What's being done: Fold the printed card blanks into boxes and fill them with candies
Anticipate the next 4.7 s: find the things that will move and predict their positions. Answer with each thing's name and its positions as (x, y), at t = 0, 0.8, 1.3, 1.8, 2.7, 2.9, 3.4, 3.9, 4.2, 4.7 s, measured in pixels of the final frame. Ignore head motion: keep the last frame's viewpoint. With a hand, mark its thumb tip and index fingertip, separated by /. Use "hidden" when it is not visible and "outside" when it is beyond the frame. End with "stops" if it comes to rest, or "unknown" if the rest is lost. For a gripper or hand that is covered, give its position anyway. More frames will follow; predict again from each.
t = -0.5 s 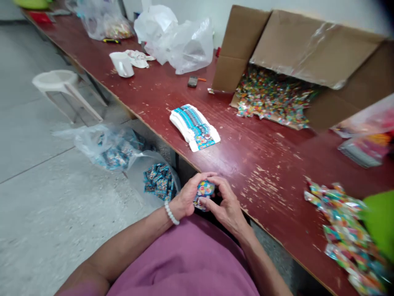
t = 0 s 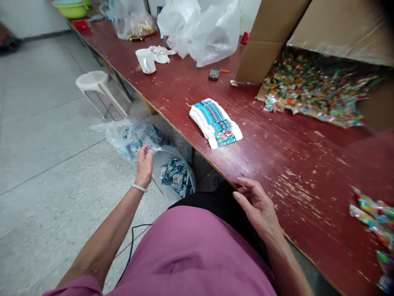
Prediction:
blue printed candy box: (225, 134) (226, 132) (245, 188) (242, 185) (253, 186) (251, 191) (252, 203) (259, 190) (257, 191) (254, 202)
left hand: (155, 149)/(155, 144) (225, 144)/(219, 132) (251, 204)/(251, 197) (244, 199)/(244, 195) (257, 211)/(259, 200) (253, 219)/(257, 209) (257, 229)/(252, 220) (261, 194)/(254, 180) (253, 189)/(248, 170) (262, 188)/(251, 166)
right hand: (236, 193)/(237, 181) (238, 190)/(235, 186) (256, 172)/(253, 164) (229, 190)/(237, 167) (241, 193)/(264, 163) (247, 194)/(254, 185) (249, 208)/(259, 210) (268, 183)/(263, 189) (270, 184)/(265, 178) (268, 188)/(264, 188)

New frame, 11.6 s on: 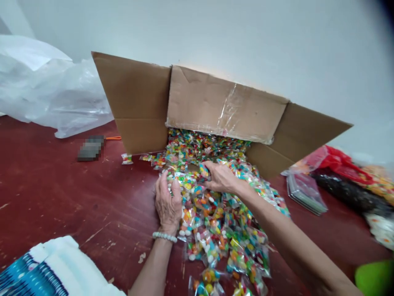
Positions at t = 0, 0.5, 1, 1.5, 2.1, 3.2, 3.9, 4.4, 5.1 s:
heap of colorful candy packets: (219, 210) (224, 220) (224, 228) (236, 274) (239, 255) stops
left hand: (174, 181)/(169, 171) (183, 184)/(184, 179) (186, 186)/(187, 183) (209, 190)/(206, 176) outside unknown
right hand: (205, 183)/(202, 169) (269, 191)/(276, 181) (268, 228)/(268, 207) (266, 272)/(253, 254) outside unknown

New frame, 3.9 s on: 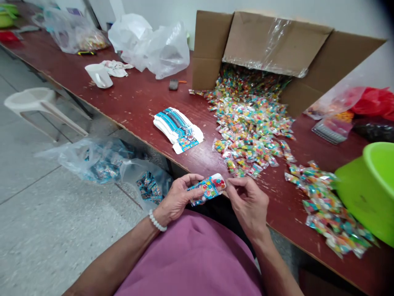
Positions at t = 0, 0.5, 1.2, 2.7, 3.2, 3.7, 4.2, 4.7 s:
blue printed candy box: (206, 190) (206, 200) (201, 193) (200, 195) (186, 198) hidden hidden hidden
blue printed candy box: (187, 139) (187, 139) (187, 139) (187, 139) (187, 139) (187, 139) (202, 169) (200, 185)
small clear candy packet: (219, 183) (212, 190) hidden hidden hidden hidden hidden hidden
left hand: (207, 191)/(203, 180) (216, 205)/(217, 193) (210, 179)/(216, 183) (200, 169)/(215, 181) (189, 178)/(197, 175) (178, 150)/(171, 150) (190, 178)/(185, 178) (210, 204)/(209, 202)
right hand: (227, 182)/(226, 184) (216, 189)/(213, 191) (214, 182)/(215, 176) (207, 179)/(206, 182) (191, 195)/(190, 187) (202, 187)/(201, 181) (215, 165)/(214, 159) (206, 182)/(209, 161)

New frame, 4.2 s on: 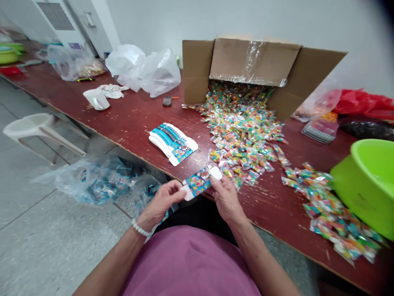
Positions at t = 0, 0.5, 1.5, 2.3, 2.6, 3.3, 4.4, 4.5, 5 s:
blue printed candy box: (200, 182) (199, 199) (201, 204) (198, 207) (195, 210) (171, 229) (202, 208) stops
small clear candy packet: hidden hidden hidden hidden hidden (248, 175) (215, 197) (214, 197) (214, 200)
left hand: (187, 192)/(183, 192) (209, 219)/(208, 217) (205, 197)/(205, 190) (198, 185)/(207, 210) (196, 187)/(207, 191) (174, 234)/(175, 226) (214, 206)/(214, 202) stops
right hand: (211, 177)/(210, 171) (202, 196)/(204, 173) (209, 187)/(209, 191) (202, 189)/(204, 192) (201, 199)/(198, 201) (247, 181)/(242, 179) (220, 191)/(218, 189) stops

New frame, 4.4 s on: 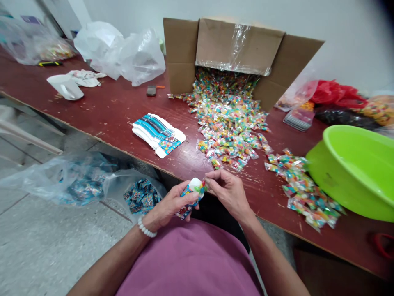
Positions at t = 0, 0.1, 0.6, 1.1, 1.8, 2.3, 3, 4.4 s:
blue printed candy box: (190, 198) (190, 199) (189, 201) (191, 198) (191, 198) (187, 201) (182, 201) hidden
left hand: (200, 195)/(201, 191) (201, 193)/(202, 190) (200, 192)/(202, 190) (204, 204)/(203, 192) (205, 205)/(202, 193) (188, 181)/(199, 192) (185, 183)/(192, 183) (118, 178)/(115, 171)
right hand: (207, 179)/(205, 179) (205, 180)/(205, 179) (207, 180)/(206, 179) (205, 183)/(205, 182) (203, 189)/(199, 191) (199, 185)/(198, 181) (185, 188)/(185, 182) (188, 193)/(186, 185)

